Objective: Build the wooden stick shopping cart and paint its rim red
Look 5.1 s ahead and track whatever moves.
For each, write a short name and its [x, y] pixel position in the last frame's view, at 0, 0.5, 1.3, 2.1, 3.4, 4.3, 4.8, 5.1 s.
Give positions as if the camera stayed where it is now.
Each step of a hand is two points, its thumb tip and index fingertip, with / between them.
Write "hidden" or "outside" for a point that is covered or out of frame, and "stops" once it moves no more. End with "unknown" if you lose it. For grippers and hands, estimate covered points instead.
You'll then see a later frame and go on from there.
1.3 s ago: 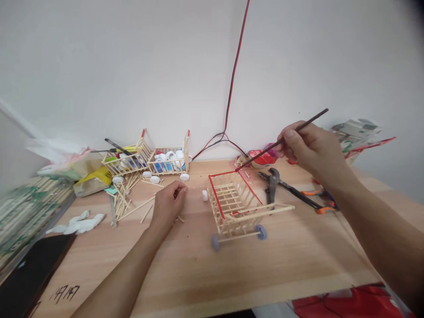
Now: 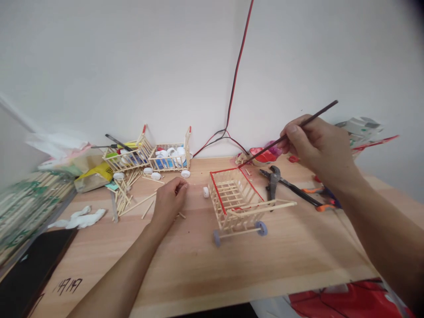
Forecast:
long dark paintbrush: [288, 134] [280, 137] [260, 142] [293, 144] [354, 145] [325, 156] [307, 151] [306, 152]
right hand: [288, 128]/[283, 137] [285, 127]/[277, 138] [264, 130]/[260, 139] [298, 140]/[292, 145] [358, 141]/[342, 144] [326, 144]/[325, 152] [310, 137]/[310, 144] [312, 139]/[311, 145]

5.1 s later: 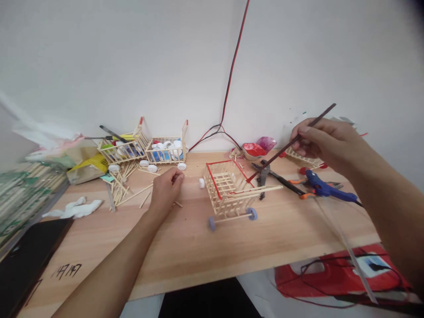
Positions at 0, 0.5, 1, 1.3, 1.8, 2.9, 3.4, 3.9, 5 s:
long dark paintbrush: [291, 143] [303, 142] [298, 140] [294, 137] [298, 139] [325, 158] [332, 156] [340, 153] [319, 145]
right hand: [296, 131]/[295, 137] [302, 133]/[303, 140] [298, 131]/[296, 139] [296, 127]/[294, 135] [298, 129]/[297, 139] [331, 154]/[317, 158] unknown

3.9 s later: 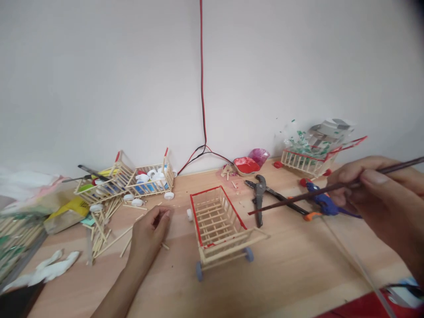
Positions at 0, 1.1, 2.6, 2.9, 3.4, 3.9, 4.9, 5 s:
long dark paintbrush: [335, 187] [303, 191] [313, 156] [305, 154] [289, 162] [246, 171] [244, 171] [239, 170]
right hand: [352, 171]/[342, 180] [306, 177]/[300, 189] [309, 153]/[300, 173] [302, 152]/[291, 169] [284, 163]/[277, 182] [242, 167]/[240, 190] [238, 163]/[238, 183] [235, 161]/[234, 180]

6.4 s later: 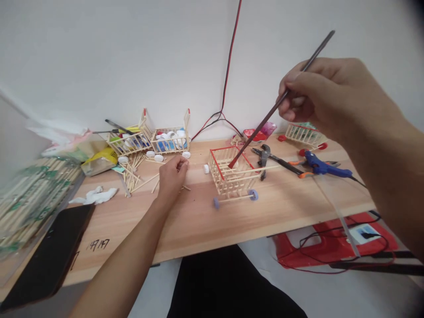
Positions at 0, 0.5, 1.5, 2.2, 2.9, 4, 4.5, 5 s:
long dark paintbrush: [282, 100] [265, 104] [228, 140] [230, 142] [233, 136] [230, 133] [245, 150] [268, 176]
left hand: [187, 163]/[188, 165] [186, 163]/[189, 164] [193, 166]/[196, 169] [196, 168]/[199, 170] [196, 168]/[199, 170] [195, 168]/[197, 170] [193, 166]/[195, 169] [188, 165]/[192, 168]
right hand: [283, 87]/[283, 99] [266, 93]/[262, 97] [219, 117]/[225, 122] [224, 120]/[228, 125] [224, 116]/[230, 122] [218, 107]/[224, 114] unknown

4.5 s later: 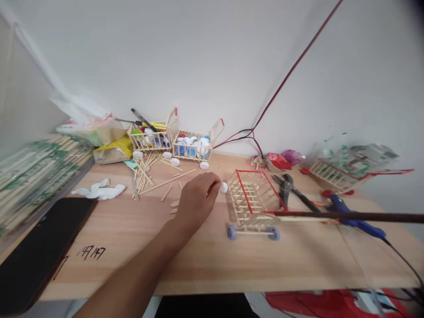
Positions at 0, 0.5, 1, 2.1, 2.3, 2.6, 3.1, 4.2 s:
long dark paintbrush: [295, 190] [333, 238] outside outside outside outside outside outside
left hand: [218, 184]/[220, 188] [212, 182]/[214, 186] [212, 182]/[214, 185] [210, 181]/[212, 184] [210, 181]/[212, 185] [211, 181]/[212, 184] [211, 180]/[212, 183] [215, 183]/[215, 186]

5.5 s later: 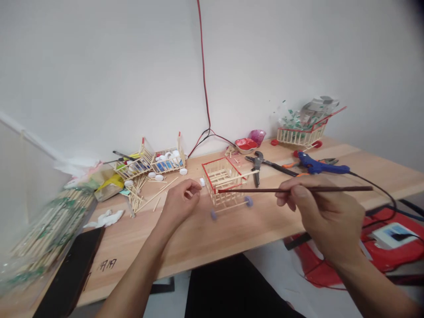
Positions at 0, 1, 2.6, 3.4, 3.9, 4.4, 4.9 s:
long dark paintbrush: [293, 190] hidden [305, 128] [316, 140] [324, 147] [272, 163] [253, 179]
left hand: [197, 195]/[201, 192] [212, 204]/[212, 202] [198, 183]/[205, 173] [200, 182]/[205, 171] [203, 184]/[207, 175] stops

